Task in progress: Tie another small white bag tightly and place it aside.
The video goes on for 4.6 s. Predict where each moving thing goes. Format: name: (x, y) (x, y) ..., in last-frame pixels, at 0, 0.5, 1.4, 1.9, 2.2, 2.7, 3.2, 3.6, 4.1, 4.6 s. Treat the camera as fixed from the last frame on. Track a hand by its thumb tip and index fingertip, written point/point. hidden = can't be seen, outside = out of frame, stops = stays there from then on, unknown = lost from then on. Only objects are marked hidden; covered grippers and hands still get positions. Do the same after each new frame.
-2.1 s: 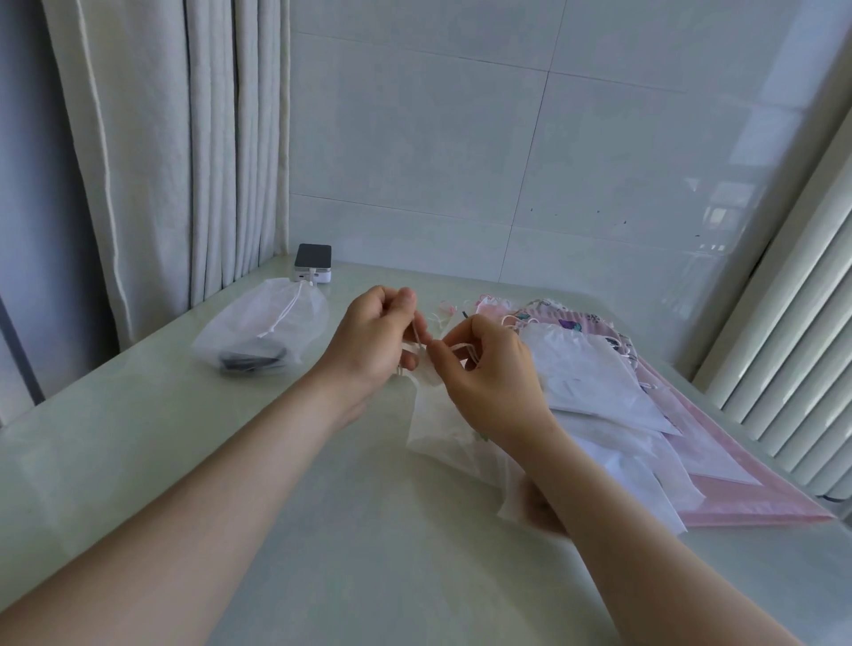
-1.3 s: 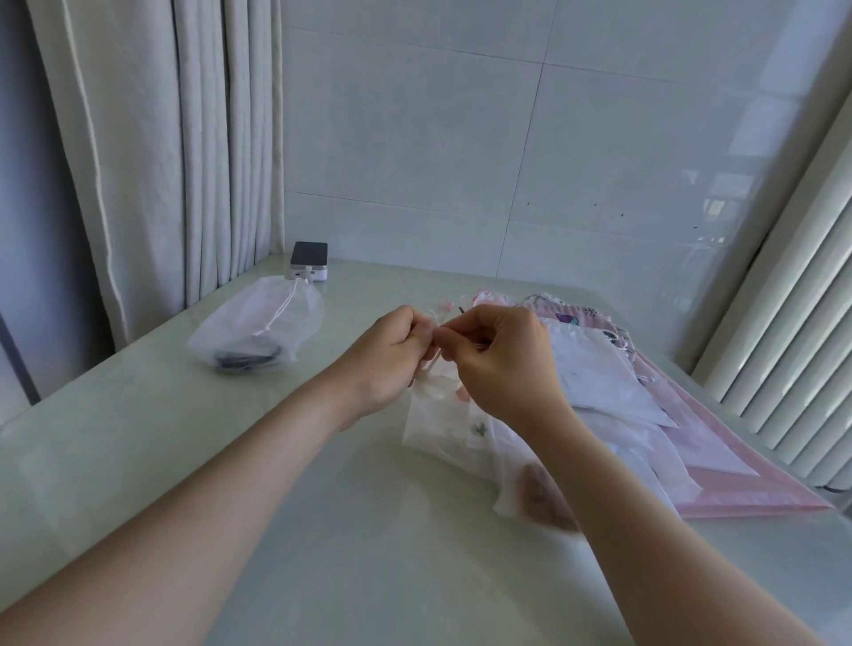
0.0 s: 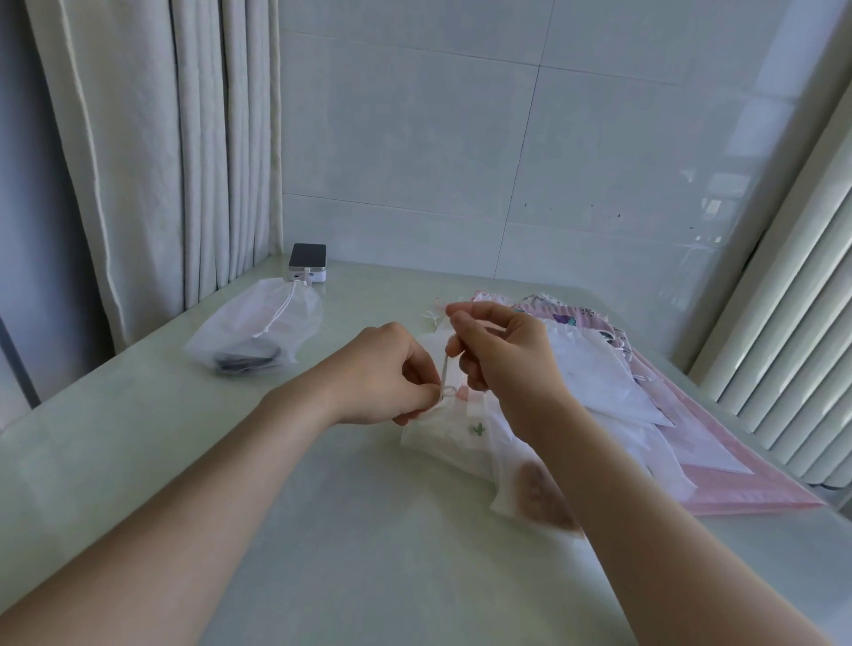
small white drawstring bag with pink contents: (429, 406) (429, 403) (427, 392) (421, 373) (424, 368) (424, 362) (423, 355) stops
left hand: (433, 388)/(435, 403) (447, 380)/(437, 399) (428, 365)/(422, 385) (418, 367)/(415, 350) (430, 349)/(413, 340) (436, 349)/(437, 330) (409, 317)/(404, 346) (354, 275)/(373, 300) (373, 317)/(359, 326) (396, 321)/(382, 319)
right hand: (460, 319)/(450, 318) (477, 330)/(463, 277) (440, 365)/(413, 365) (438, 363)/(428, 372) (437, 355)/(433, 365) (442, 346)/(436, 350) (448, 339)/(443, 349) (444, 347)/(438, 345) (468, 360)/(456, 359) (473, 360)/(464, 362)

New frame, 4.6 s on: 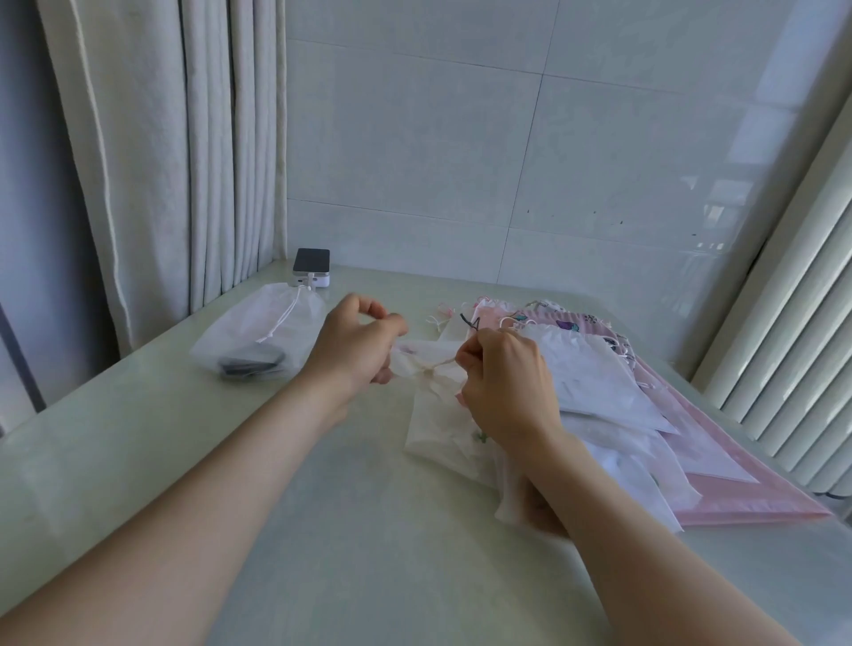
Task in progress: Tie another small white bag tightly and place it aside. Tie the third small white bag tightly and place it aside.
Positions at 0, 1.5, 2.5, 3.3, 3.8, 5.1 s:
small white drawstring bag with pink contents: (421, 362) (420, 358) (401, 302) (258, 291) (258, 301) (262, 327)
small white drawstring bag: (594, 380) (594, 380) (594, 380) (594, 380) (594, 380) (461, 324)
left hand: (401, 327)/(386, 325) (392, 358)/(379, 370) (380, 285)/(379, 310) (239, 315)/(254, 284) (275, 336)/(289, 324) (424, 373)/(416, 344)
right hand: (477, 366)/(468, 368) (489, 369)/(475, 352) (453, 333)/(475, 269) (332, 330)/(332, 299) (349, 344)/(327, 322) (528, 363)/(499, 307)

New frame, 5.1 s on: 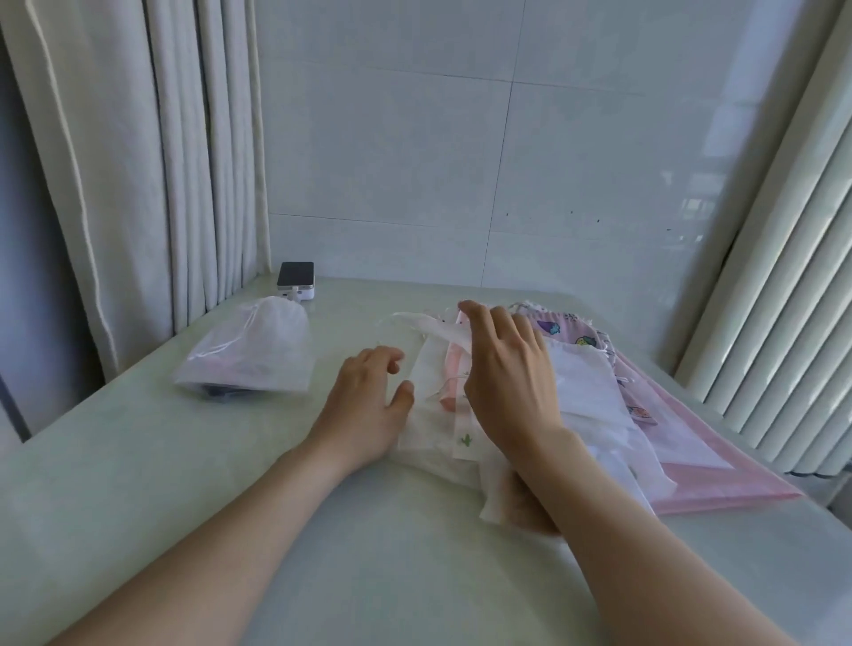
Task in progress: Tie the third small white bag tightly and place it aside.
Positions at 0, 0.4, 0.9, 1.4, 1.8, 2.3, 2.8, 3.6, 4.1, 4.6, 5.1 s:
small white drawstring bag: (442, 330) (416, 350) (412, 355) (402, 354) (405, 353) (414, 358) (408, 361) (402, 360) (399, 369) stops
left hand: (407, 381)/(399, 352) (369, 367)/(378, 326) (372, 353)/(367, 360) (336, 344)/(346, 347) (308, 341)/(319, 342) (306, 341)/(338, 332) (285, 340)/(295, 322) (332, 365)/(351, 370) (344, 350)/(315, 376) (327, 338)/(308, 376) (340, 360)/(343, 369)
right hand: (507, 365)/(476, 312) (485, 364)/(463, 351) (467, 341)/(460, 327) (463, 352)/(454, 341) (477, 335)/(464, 327) (517, 323)/(514, 318) (498, 330)/(496, 320) (452, 388)/(453, 377) (445, 350)/(472, 380) (458, 350)/(469, 378) (456, 372)/(463, 372)

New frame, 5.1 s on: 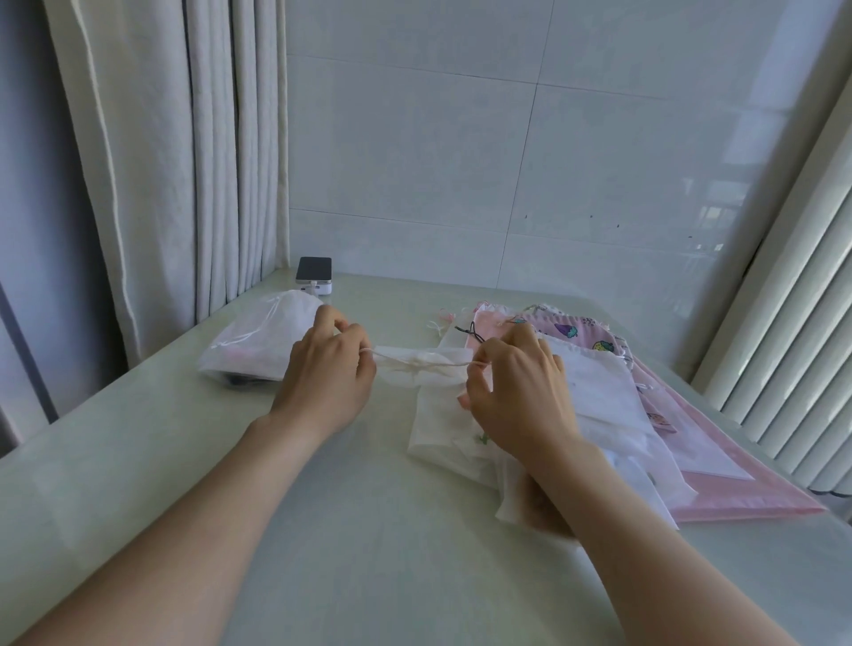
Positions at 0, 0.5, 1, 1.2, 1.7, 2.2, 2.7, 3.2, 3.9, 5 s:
small white drawstring bag: (421, 366) (430, 367) (412, 361) (417, 364) (424, 374) (431, 377) (436, 392) (436, 401) (417, 400) (405, 414)
left hand: (360, 355)/(362, 363) (393, 344)/(404, 335) (421, 378)/(445, 378) (411, 371)/(439, 377) (409, 345)/(418, 328) (411, 359)/(418, 314) (425, 363)/(456, 324) (446, 367)/(442, 377) (410, 362)/(416, 375) (422, 365)/(418, 393)
right hand: (475, 371)/(481, 371) (480, 380)/(480, 373) (491, 370)/(476, 361) (457, 357)/(437, 352) (448, 376)/(429, 385) (478, 346)/(461, 326) (446, 346)/(453, 393) (461, 350)/(451, 369) (469, 372)/(441, 367) (421, 379)/(421, 367)

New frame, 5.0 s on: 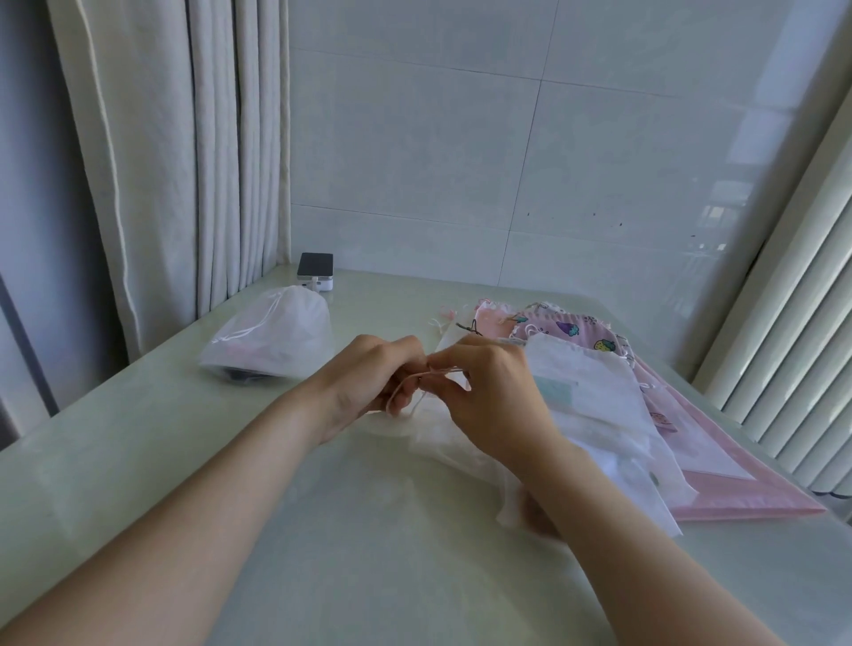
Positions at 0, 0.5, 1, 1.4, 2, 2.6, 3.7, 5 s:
small white drawstring bag: (406, 410) (422, 385) (431, 371) (426, 371) (426, 371) (440, 366) (434, 339) (436, 348)
left hand: (423, 362)/(419, 390) (418, 365)/(408, 357) (417, 338)/(419, 370) (448, 363)/(442, 360) (390, 332)/(393, 348) (431, 354)/(434, 379) (405, 335)/(396, 343) (414, 324)/(415, 355)
right hand: (422, 375)/(422, 364) (441, 356)/(434, 364) (454, 336)/(450, 356) (453, 340)/(442, 359) (454, 346)/(443, 354) (469, 350)/(463, 357) (460, 358)/(455, 360) (457, 344)/(455, 363)

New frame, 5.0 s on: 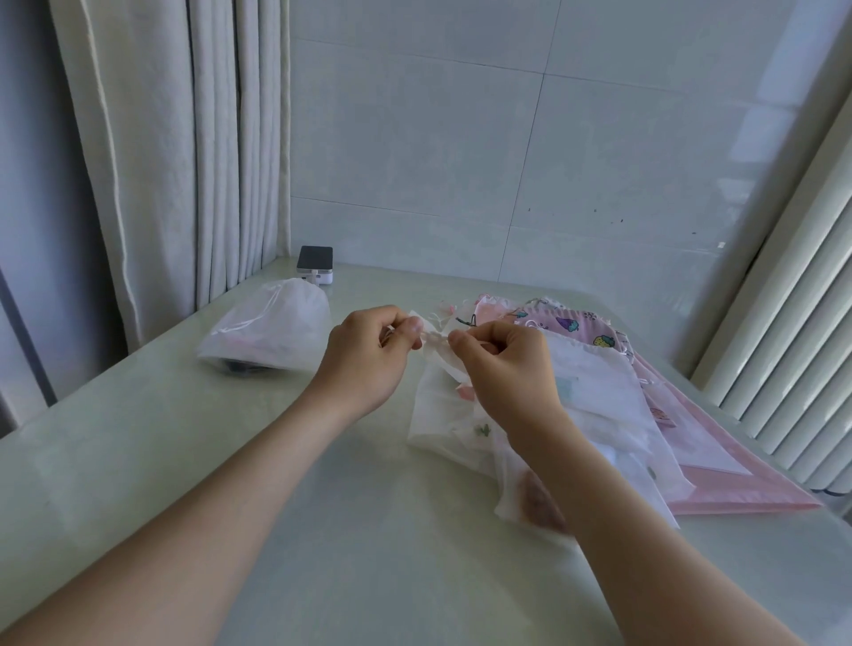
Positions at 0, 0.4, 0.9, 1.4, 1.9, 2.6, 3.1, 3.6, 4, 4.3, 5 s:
small white drawstring bag: (437, 341) (433, 341) (423, 376) (436, 386) (435, 379) (439, 393) (443, 397) (433, 397) (427, 396) (428, 392) (433, 379)
left hand: (414, 318)/(416, 348) (392, 297)/(402, 330) (417, 315)/(408, 345) (429, 328)/(423, 358) (433, 333)/(425, 351) (432, 358)/(438, 377) (437, 366)/(435, 386) (431, 351)/(438, 367) (440, 347)/(446, 358) (427, 367)/(448, 363) (435, 356)/(430, 349)
right hand: (457, 338)/(456, 356) (459, 334)/(458, 343) (432, 369)/(427, 371) (446, 349)/(429, 360) (457, 343)/(450, 358) (463, 352)/(445, 340) (460, 334)/(452, 319) (428, 372)/(433, 345) (444, 362)/(438, 359) (462, 372)/(446, 368) (436, 362)/(431, 363)

